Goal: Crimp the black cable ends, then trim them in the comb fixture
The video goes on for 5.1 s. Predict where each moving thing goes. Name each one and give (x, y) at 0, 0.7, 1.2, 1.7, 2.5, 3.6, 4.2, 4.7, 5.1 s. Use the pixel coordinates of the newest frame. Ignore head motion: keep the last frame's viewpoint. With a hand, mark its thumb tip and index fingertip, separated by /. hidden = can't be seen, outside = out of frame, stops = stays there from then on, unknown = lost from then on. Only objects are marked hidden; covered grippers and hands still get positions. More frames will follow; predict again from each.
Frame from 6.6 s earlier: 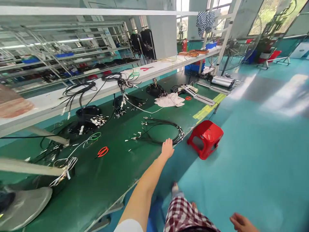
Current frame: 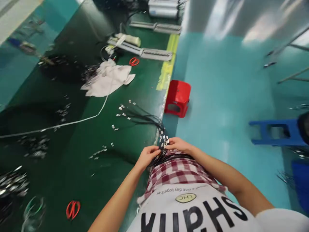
bundle of black cables with metal terminals: (162, 140) (147, 147) (150, 146) (149, 147) (146, 149) (151, 146) (153, 144) (153, 145) (155, 143)
left hand: (159, 150)/(158, 151) (145, 151)/(146, 153) (148, 153)/(148, 153) (146, 153)/(147, 153) (142, 153)/(145, 154) (152, 154)/(152, 152) (151, 150)/(152, 153) (152, 150)/(153, 151) (156, 151)/(155, 151)
right hand: (164, 148)/(162, 148) (150, 152)/(148, 149) (151, 151)/(150, 149) (151, 152)/(149, 149) (150, 154)/(148, 151) (155, 152)/(153, 149) (156, 151)/(155, 148) stops

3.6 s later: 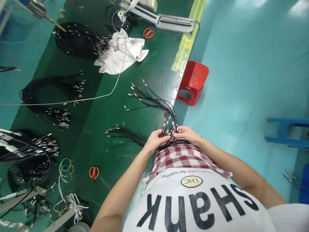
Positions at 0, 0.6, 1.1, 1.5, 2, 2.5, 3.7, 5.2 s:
bundle of black cables with metal terminals: (169, 129) (172, 127) (172, 127) (174, 126) (176, 124) (177, 124) hidden (255, 111)
left hand: (171, 137)/(170, 135) (171, 132)/(170, 136) (171, 133)/(171, 135) (175, 134)/(173, 134) (178, 136)/(175, 134) (181, 135)/(178, 133) unknown
right hand: (174, 136)/(171, 132) (175, 134)/(173, 131) (176, 134)/(173, 131) (177, 134)/(175, 130) (179, 134)/(176, 129) (181, 131)/(178, 129) unknown

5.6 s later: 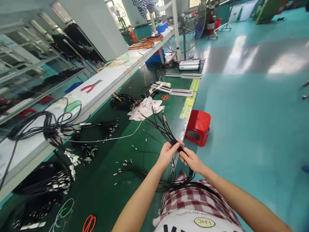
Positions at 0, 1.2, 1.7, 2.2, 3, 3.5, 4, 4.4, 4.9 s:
bundle of black cables with metal terminals: (186, 161) hidden (157, 192) (221, 193) outside outside outside outside outside
left hand: (180, 144)/(183, 144) (113, 210)/(120, 204) (96, 193)/(102, 192) (173, 159)/(176, 167) outside outside outside outside outside

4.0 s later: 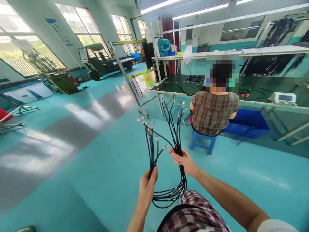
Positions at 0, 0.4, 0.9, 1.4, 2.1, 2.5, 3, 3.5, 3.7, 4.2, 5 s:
bundle of black cables with metal terminals: (171, 184) (159, 108) (157, 85) (166, 74) (170, 66) stops
left hand: (157, 167)/(155, 177) (158, 110)/(158, 114) (155, 85)/(156, 87) (164, 76)/(164, 78) (168, 68)/(167, 70) (168, 68)/(168, 69) (170, 66)/(171, 68) (172, 66)/(172, 68) (172, 66)/(172, 68) (172, 64)/(172, 65) (171, 63)/(172, 64)
right hand: (173, 154)/(170, 154) (156, 99)/(155, 102) (156, 79)/(158, 80) (165, 71)/(165, 73) (169, 63)/(170, 65) (169, 63)/(170, 65) (172, 63)/(172, 65) (172, 63)/(172, 65) (173, 62)/(173, 64) (174, 63)/(173, 66) (173, 65)/(172, 67)

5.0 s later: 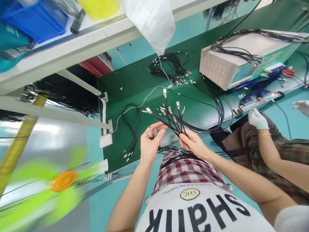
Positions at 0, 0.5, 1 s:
bundle of black cables with metal terminals: (176, 137) (173, 142) (169, 145)
left hand: (165, 129)/(163, 123) (159, 129)/(160, 131) (162, 129)/(161, 125)
right hand: (180, 136)/(177, 139) (175, 145)/(175, 145) (175, 148)/(178, 153)

